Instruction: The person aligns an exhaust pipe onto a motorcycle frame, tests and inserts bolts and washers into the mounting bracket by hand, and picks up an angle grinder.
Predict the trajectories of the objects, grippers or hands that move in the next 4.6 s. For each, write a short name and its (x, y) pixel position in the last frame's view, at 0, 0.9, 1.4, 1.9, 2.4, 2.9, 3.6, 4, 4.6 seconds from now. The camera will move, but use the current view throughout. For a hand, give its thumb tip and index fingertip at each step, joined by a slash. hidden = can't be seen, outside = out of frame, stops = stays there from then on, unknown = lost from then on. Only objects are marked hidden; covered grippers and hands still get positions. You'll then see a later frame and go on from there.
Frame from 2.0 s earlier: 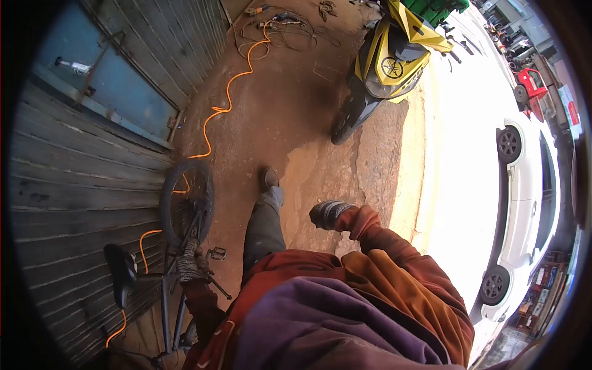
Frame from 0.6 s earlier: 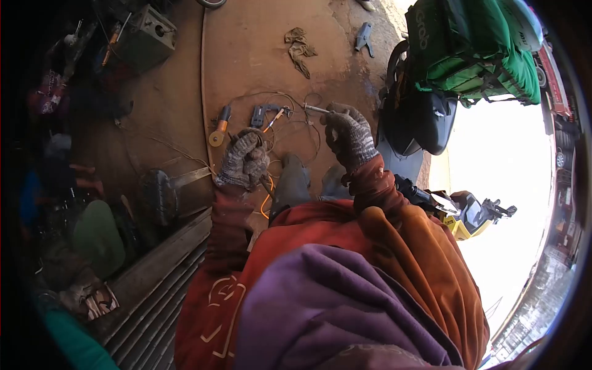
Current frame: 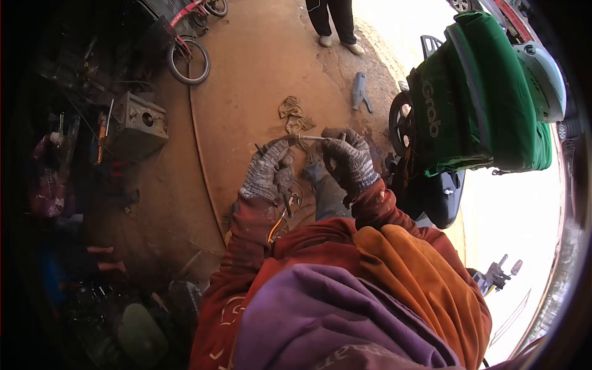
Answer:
shiny silver bolt: (312, 138) outside outside outside outside outside outside outside outside
long dark steel bolt: (286, 203) outside outside outside hidden hidden hidden hidden outside
handful of bolts and washers: (263, 151) outside outside outside outside hidden hidden hidden outside
left hand: (279, 145)/(290, 144) outside outside outside outside outside outside outside outside
right hand: (328, 147)/(326, 142) outside outside outside outside outside outside outside outside

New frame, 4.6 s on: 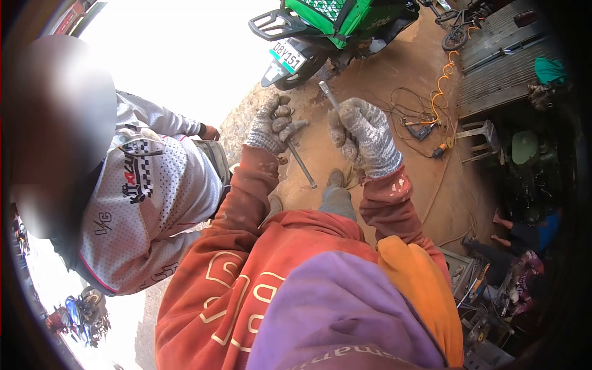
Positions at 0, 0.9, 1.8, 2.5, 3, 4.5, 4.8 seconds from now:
shiny silver bolt: (329, 95) (381, 212) (391, 111) hidden hidden hidden hidden
long dark steel bolt: (301, 164) (287, 173) hidden (300, 105) hidden hidden hidden
left hand: (279, 97)/(289, 100) (288, 124)/(289, 128) (332, 97)/(329, 102) (329, 103)/(324, 105) (325, 97)/(322, 99) stops
right hand: (345, 107)/(336, 117) (384, 210)/(386, 210) (393, 111)/(396, 112) (361, 72)/(362, 69) (345, 64)/(346, 60) (335, 53)/(336, 51) (336, 58)/(338, 56)

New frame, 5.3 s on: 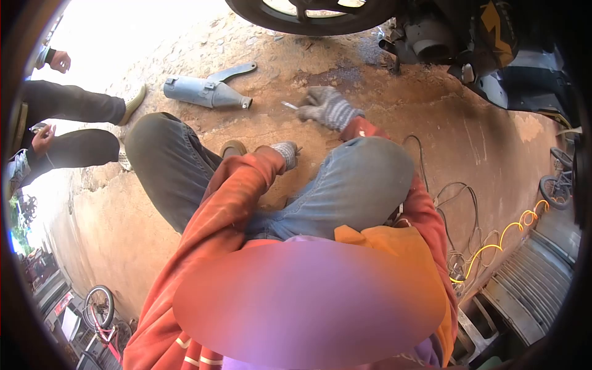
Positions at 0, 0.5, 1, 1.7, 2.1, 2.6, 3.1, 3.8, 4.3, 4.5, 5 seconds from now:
grey exhaust muffler with bracket: (205, 92) (205, 92) (205, 92) (205, 92) (205, 92) (205, 92) (205, 92) (205, 92) (205, 92) (205, 92) (284, 15)
shiny silver bolt: (290, 106) (473, 165) hidden hidden hidden hidden hidden (401, 80) (399, 81) (400, 70) (404, 45)
long dark steel bolt: hidden hidden (342, 144) (402, 147) (392, 154) (402, 180) (400, 148) (369, 134) (363, 61) stops
handful of bolts and washers: hidden hidden (349, 89) (402, 125) (400, 118) (415, 141) (388, 125) (383, 98) (377, 75) (375, 93) (358, 9)
left hand: (292, 160)/(289, 159) (299, 160)/(292, 156) (351, 62)/(368, 92) (406, 105)/(416, 123) (402, 98)/(416, 117) (418, 128)/(429, 143) (393, 112)/(396, 116) (375, 103)/(379, 107) (393, 79)/(392, 85) (393, 56)/(393, 64) (372, 25)/(371, 21)
right hand: (307, 115)/(310, 111) (468, 166)/(471, 162) (377, 155)/(378, 147) (378, 158)/(380, 154) (384, 167)/(384, 161) (394, 173)/(394, 168) (391, 155)/(396, 149) (403, 98)/(406, 83) (397, 94)/(400, 80) (404, 81)/(405, 75) (407, 60)/(405, 54)

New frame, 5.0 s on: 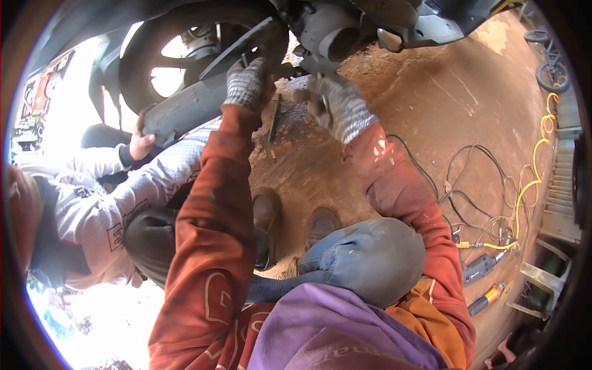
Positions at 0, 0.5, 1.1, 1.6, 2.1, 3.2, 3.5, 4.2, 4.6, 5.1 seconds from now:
grey exhaust muffler with bracket: (205, 102) (199, 104) (186, 104) (198, 104) stops
shiny silver bolt: (307, 66) (299, 42) (312, 34) (315, 35) hidden (313, 68) (314, 66) (310, 78) (341, 131) (383, 175)
handful of bolts and washers: (246, 63) (228, 81) (212, 97) (259, 107) (265, 102) (253, 98) (256, 98) (263, 105) (258, 128) (281, 129)
left hand: (269, 68)/(266, 64) (242, 73)/(247, 74) (228, 91)/(219, 81) (246, 84)/(257, 84) (242, 81)/(272, 76) (223, 74)/(255, 76) (227, 73)/(258, 76) (237, 83)/(261, 86) (273, 127)/(266, 131) (293, 140)/(285, 138)
right hand: (311, 82)/(309, 76) (306, 49)/(305, 44) (318, 39)/(320, 34) (318, 45)/(319, 37) (328, 69)/(324, 37) (305, 78)/(309, 43) (309, 79)/(313, 46) (312, 80)/(313, 53) (344, 142)/(344, 125) (382, 185)/(381, 174)

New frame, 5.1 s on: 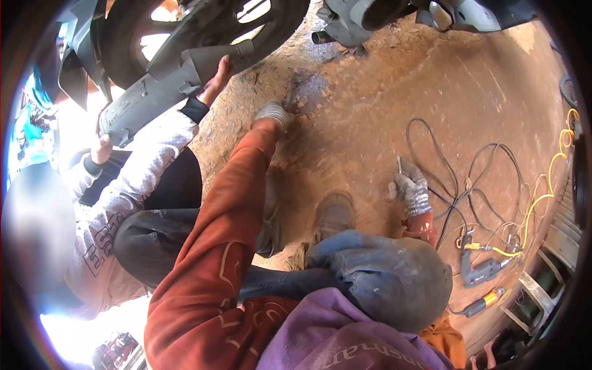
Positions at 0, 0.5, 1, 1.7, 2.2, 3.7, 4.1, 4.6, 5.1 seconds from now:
grey exhaust muffler with bracket: (166, 86) (166, 86) (166, 86) (166, 86) (166, 86) (194, 78) (195, 70) (206, 65) (199, 63)
shiny silver bolt: (400, 166) hidden hidden (394, 144) hidden (351, 84) (363, 111) (352, 79) outside
handful of bolts and washers: (280, 104) (339, 116) (347, 122) (353, 139) (347, 131) (336, 139) stops
left hand: (294, 115)/(284, 111) (303, 77)/(354, 94) (308, 87)/(361, 89) (353, 124)/(368, 122) (341, 119)/(353, 118) (209, 48)/(206, 39) (212, 26)/(213, 26) (232, 15)/outside (246, 14)/outside
right hand: (398, 178)/(398, 163) (370, 150)/(360, 144) (360, 172)/(350, 166) (364, 159)/(378, 147) (350, 150)/(356, 140) (357, 104)/(359, 101) (368, 128)/(369, 125) (357, 101)/(359, 95) (314, 2)/(329, 1)

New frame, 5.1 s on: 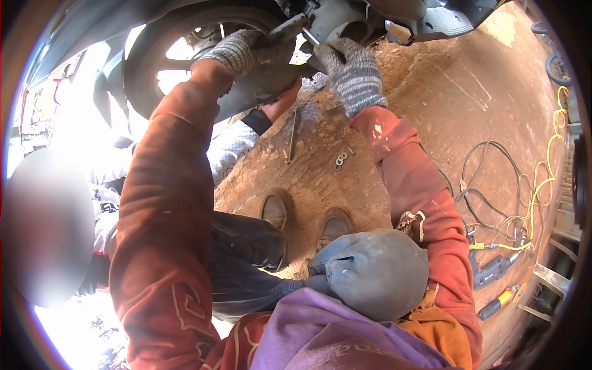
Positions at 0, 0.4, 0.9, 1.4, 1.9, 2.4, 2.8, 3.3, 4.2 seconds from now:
grey exhaust muffler with bracket: (245, 88) (243, 86) (243, 84) (241, 86) (244, 89) (237, 89) (238, 85) (245, 80) (231, 84)
shiny silver bolt: (311, 37) (311, 31) (307, 26) (308, 27) (306, 27) (302, 27) (302, 24) (299, 23) (294, 22)
left hand: (276, 57)/(270, 39) (277, 52)/(270, 45) (270, 51)/(264, 40) (275, 46)/(265, 47) (273, 62)/(266, 53) (269, 58)/(263, 49) (269, 54)/(263, 45) (290, 34)/(283, 28) (271, 25)/(269, 21)
right hand: (319, 50)/(328, 48) (315, 42)/(324, 39) (310, 37)/(320, 35) (317, 38)/(325, 33) (305, 33)/(316, 31) (301, 30)/(313, 24) (302, 24)/(317, 22) (294, 23)/(312, 18) (366, 183)/(369, 177)

